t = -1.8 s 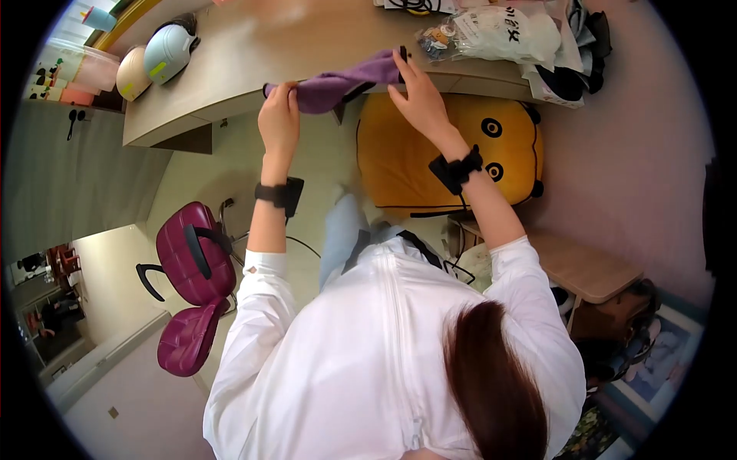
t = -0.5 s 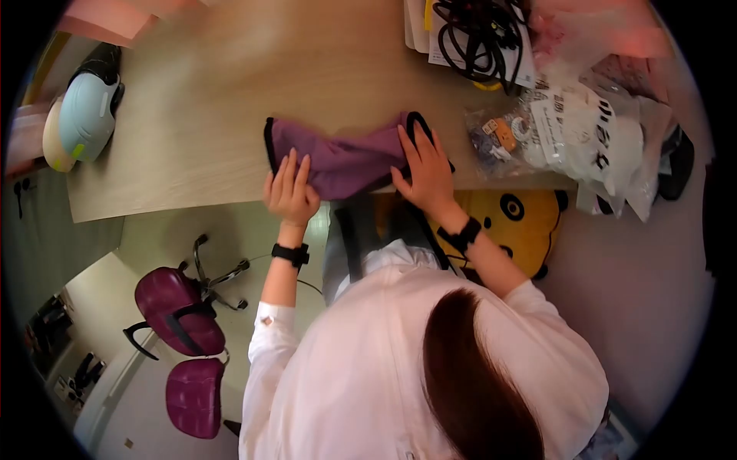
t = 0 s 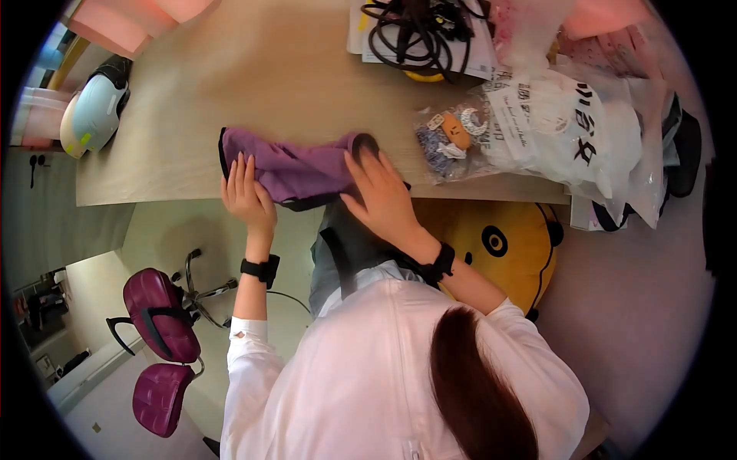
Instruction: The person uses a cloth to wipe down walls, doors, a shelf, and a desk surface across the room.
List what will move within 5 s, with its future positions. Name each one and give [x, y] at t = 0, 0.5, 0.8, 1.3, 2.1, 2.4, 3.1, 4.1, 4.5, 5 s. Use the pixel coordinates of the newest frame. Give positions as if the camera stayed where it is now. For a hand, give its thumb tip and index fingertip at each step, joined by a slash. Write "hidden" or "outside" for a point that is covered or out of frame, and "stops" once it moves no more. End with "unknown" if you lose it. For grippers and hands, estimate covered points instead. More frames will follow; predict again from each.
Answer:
purple cloth with black trim: [304, 170] [346, 179] [332, 161] [332, 153] [244, 199] [194, 222] [171, 198] [200, 121] [229, 76] [236, 45]
left hand: [256, 181]/[252, 156] [311, 188]/[310, 163] [318, 169]/[315, 138] [321, 168]/[320, 131] [242, 197]/[244, 168] [192, 209]/[183, 181] [181, 180]/[163, 150] [212, 134]/[195, 98] [233, 92]/[223, 65] [240, 48]/[228, 36]
right hand: [347, 193]/[352, 151] [369, 204]/[381, 162] [340, 179]/[356, 139] [337, 170]/[355, 131] [248, 226]/[265, 206] [206, 272]/[219, 249] [178, 235]/[190, 195] [203, 132]/[213, 80] [229, 82]/[231, 44] [235, 37]/[241, 12]

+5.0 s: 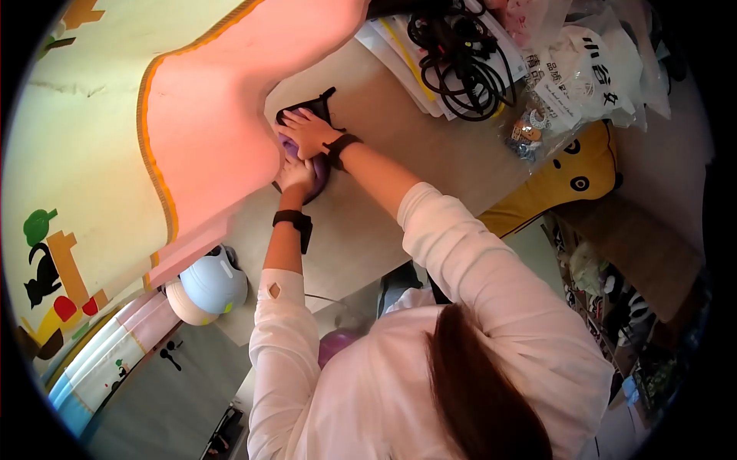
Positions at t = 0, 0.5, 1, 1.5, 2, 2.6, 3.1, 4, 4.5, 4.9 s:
purple cloth with black trim: [303, 152] [335, 169] [351, 256] [341, 289] [364, 281] [383, 269] [370, 242] [328, 142] [324, 100] [323, 84]
left hand: [311, 152]/[281, 148] [341, 175]/[307, 156] [361, 268]/[337, 246] [352, 298]/[326, 285] [370, 287]/[349, 271] [377, 273]/[350, 263] [369, 236]/[334, 225] [335, 148]/[307, 119] [331, 104]/[305, 79] [328, 85]/[302, 65]
right hand: [297, 148]/[277, 124] [349, 176]/[336, 135] [363, 260]/[342, 229] [355, 291]/[328, 270] [383, 293]/[359, 269] [396, 281]/[387, 251] [376, 254]/[363, 223] [325, 160]/[315, 119] [312, 112]/[310, 80] unknown

